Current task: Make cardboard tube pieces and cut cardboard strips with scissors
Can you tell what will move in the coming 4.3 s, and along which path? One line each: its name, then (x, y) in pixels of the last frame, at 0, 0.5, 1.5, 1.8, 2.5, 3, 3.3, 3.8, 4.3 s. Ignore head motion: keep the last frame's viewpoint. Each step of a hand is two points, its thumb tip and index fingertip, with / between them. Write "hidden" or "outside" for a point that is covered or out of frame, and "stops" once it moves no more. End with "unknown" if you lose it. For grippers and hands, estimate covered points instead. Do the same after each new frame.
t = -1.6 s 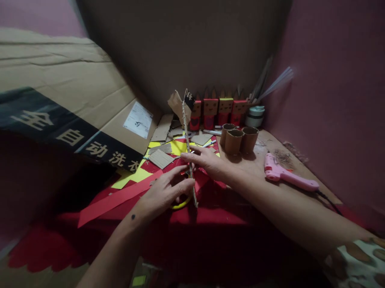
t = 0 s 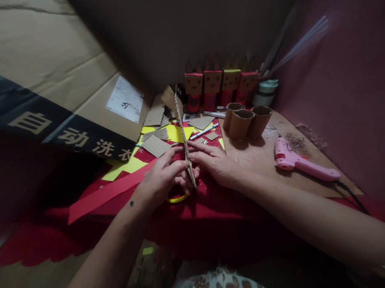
left hand: (191, 165)/(193, 148) (195, 160)/(197, 153) (199, 180)/(199, 156) (196, 180)/(199, 159) (193, 180)/(196, 163) stops
right hand: (187, 156)/(182, 141) (189, 153)/(185, 139) (193, 150)/(190, 138) (191, 153)/(189, 140) (196, 179)/(183, 153) (198, 177)/(178, 155) (200, 176)/(177, 156) (199, 181)/(177, 157) (197, 179)/(186, 161)

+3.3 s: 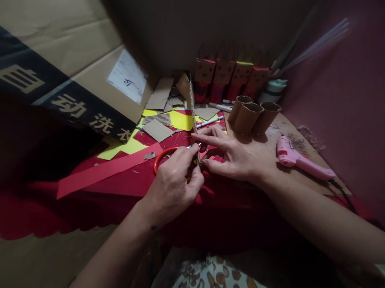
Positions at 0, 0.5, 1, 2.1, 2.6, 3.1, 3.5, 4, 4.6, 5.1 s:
left hand: (197, 166)/(204, 149) (198, 166)/(203, 148) (196, 165)/(201, 150) (190, 164)/(199, 145) (196, 164)/(200, 146) (199, 165)/(199, 136) (202, 163)/(200, 135) (202, 159)/(198, 144) (203, 162)/(199, 141) (205, 162)/(200, 138)
right hand: (205, 161)/(186, 137) (204, 166)/(185, 138) (203, 164)/(194, 144) (203, 163)/(205, 167) (205, 164)/(204, 165) (203, 161)/(208, 164) stops

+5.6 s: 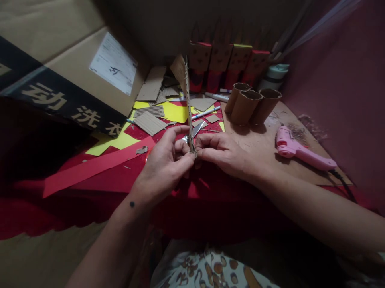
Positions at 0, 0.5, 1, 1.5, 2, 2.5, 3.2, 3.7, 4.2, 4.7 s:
long brown cardboard strip: (189, 107) (188, 109) (189, 108) (188, 109) (189, 106) (191, 103) (189, 100) (190, 99) stops
left hand: (198, 158)/(196, 132) (196, 157)/(186, 141) (195, 154)/(191, 156) (192, 155)/(188, 160) (193, 150)/(189, 154) (194, 151)/(189, 159) (190, 147)/(187, 153) (189, 148)/(188, 151) (192, 152)/(191, 155) (191, 148)/(192, 151)
right hand: (201, 155)/(202, 159) (199, 154)/(201, 158) (198, 154)/(204, 158) (193, 150)/(205, 159) (196, 152)/(203, 158) (200, 143)/(206, 150) (197, 143)/(201, 148) (196, 143)/(199, 147) (198, 140)/(204, 145) (199, 143)/(205, 142)

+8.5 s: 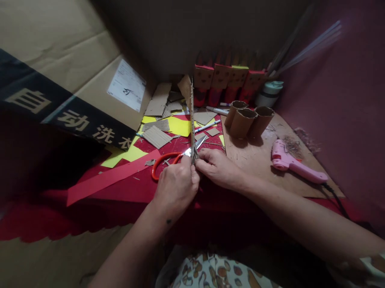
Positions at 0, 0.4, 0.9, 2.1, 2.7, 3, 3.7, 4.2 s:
left hand: (190, 168)/(191, 168) (190, 165)/(191, 174) (188, 169)/(190, 170) (189, 169)/(191, 176) (186, 169)/(193, 176) (189, 169)/(193, 179) unknown
right hand: (197, 163)/(201, 169) (198, 162)/(199, 167) (195, 163)/(195, 170) (195, 164)/(195, 171) (194, 167)/(191, 163) (191, 167)/(188, 157) (192, 170)/(188, 158) (192, 171)/(189, 158)

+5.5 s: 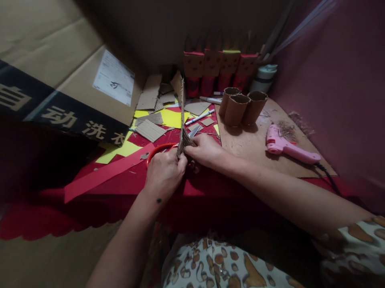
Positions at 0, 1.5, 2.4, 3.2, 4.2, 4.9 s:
long brown cardboard strip: (182, 116) (184, 117) (183, 118) (163, 42) (167, 44) (173, 40)
left hand: (183, 154)/(183, 164) (182, 159)/(183, 168) (182, 158)/(179, 138) (189, 129)/(189, 120) (180, 120)/(183, 116) (180, 120)/(187, 112)
right hand: (186, 153)/(186, 157) (187, 154)/(180, 156) (183, 149)/(181, 155) (181, 126)/(176, 124) (189, 122)/(181, 122) (183, 129)/(180, 130)

